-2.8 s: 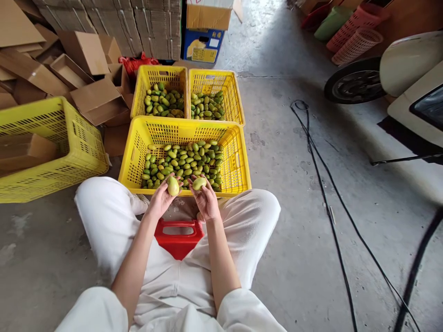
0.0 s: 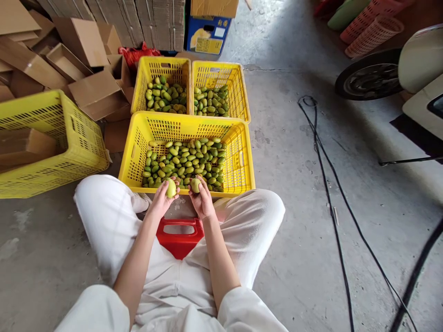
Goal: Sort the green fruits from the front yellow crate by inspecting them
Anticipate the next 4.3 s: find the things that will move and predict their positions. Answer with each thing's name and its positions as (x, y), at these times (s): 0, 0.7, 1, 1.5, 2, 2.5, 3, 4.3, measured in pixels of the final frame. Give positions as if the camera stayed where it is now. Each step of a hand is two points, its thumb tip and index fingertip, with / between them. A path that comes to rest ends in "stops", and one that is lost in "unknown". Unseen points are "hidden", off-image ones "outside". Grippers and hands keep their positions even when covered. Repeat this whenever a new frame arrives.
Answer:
small yellow-green mango: (195, 185) (191, 187) (194, 188) (195, 185) (198, 185) (195, 186) (195, 184) (200, 194)
right hand: (198, 183)/(197, 177) (191, 189)/(196, 183) (193, 186)/(195, 181) (196, 187)/(196, 177) (204, 181)/(203, 177) (197, 186)/(197, 182) (200, 184)/(197, 178) (199, 183)/(200, 187)

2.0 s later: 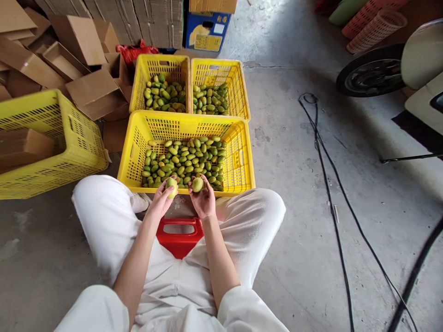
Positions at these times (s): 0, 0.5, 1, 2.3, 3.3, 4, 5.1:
small yellow-green mango: (197, 184) (194, 186) (194, 184) (199, 194) (195, 185) (194, 184) (200, 189)
left hand: (175, 185)/(172, 175) (171, 182)/(171, 174) (167, 181)/(171, 174) (170, 181)/(171, 183) (172, 184)/(172, 173) (170, 184)/(170, 177) (169, 182)/(169, 174)
right hand: (203, 181)/(202, 176) (196, 186)/(197, 182) (200, 184)/(196, 177) (199, 183)/(199, 187) (199, 183)/(199, 177) (196, 186)/(197, 173) (206, 177)/(197, 183)

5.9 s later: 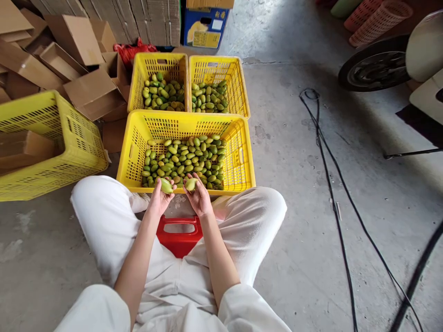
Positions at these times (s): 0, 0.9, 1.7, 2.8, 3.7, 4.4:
left hand: (161, 174)/(167, 179) (166, 177)/(169, 178) (166, 178)/(171, 180) (172, 184)/(168, 182) (169, 180)/(172, 179) (170, 184)/(167, 178)
right hand: (197, 181)/(195, 176) (192, 186)/(197, 181) (186, 187)/(190, 182) (191, 186)/(193, 175) (193, 185)/(198, 183) (190, 184)/(189, 182)

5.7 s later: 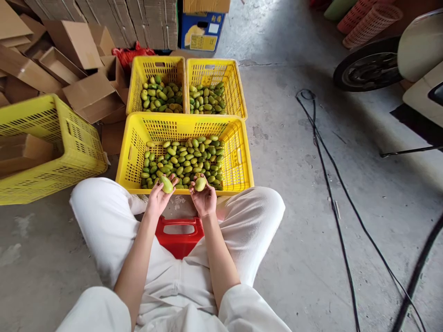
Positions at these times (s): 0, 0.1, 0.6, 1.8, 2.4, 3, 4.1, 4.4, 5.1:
small yellow-green mango: (200, 184) (197, 183) (190, 187) (192, 194) (193, 185) (194, 184) (196, 187) (200, 181) hidden
left hand: (165, 182)/(165, 177) (169, 183)/(166, 178) (166, 180)/(169, 177) (171, 189)/(169, 186) (173, 184)/(173, 180) (171, 182)/(170, 178) (167, 182)/(165, 182) stops
right hand: (204, 181)/(202, 177) (201, 181)/(201, 179) (195, 183)/(193, 180) (189, 190)/(190, 187) (194, 184)/(194, 178) (197, 181)/(196, 176) (197, 182)/(199, 180) (201, 176)/(204, 176) unknown

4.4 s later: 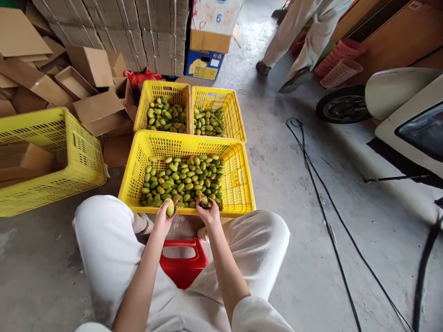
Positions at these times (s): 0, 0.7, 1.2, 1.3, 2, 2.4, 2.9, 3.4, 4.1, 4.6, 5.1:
large bright green mango: hidden hidden hidden hidden hidden hidden hidden (181, 197) (185, 201) (186, 203) (186, 205)
left hand: (170, 200)/(170, 200) (170, 201)/(169, 201) (170, 201)/(169, 199) (170, 200)/(170, 197) (202, 141)/(200, 142) (218, 172)/(219, 168) (215, 176)/(217, 174) (184, 194)/(182, 196) (185, 198)/(186, 200) stops

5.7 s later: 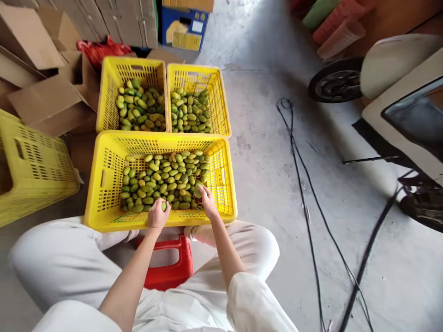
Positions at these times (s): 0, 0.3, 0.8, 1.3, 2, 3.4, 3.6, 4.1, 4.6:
large bright green mango: (163, 206) (153, 207) (133, 215) (133, 215) (129, 217) (135, 210) (137, 204) (148, 203) (138, 208)
small olive-green mango: (199, 191) (201, 204) (189, 214) (182, 212) (191, 220) (197, 208) (194, 208) (183, 203) (184, 201)
left hand: (165, 203)/(166, 205) (156, 211)/(155, 202) (135, 214)/(139, 207) (135, 208)/(132, 205) (125, 208)/(134, 205) (139, 202)/(135, 202) (138, 197)/(139, 198) (147, 204)/(144, 199) (138, 199)/(140, 200)
right hand: (198, 184)/(197, 192) (204, 203)/(201, 199) (194, 211)/(185, 205) (188, 214)/(184, 194) (192, 218)/(192, 208) (198, 200)/(194, 202) (195, 200)/(194, 196) (182, 202)/(185, 197) (184, 202)/(185, 197)

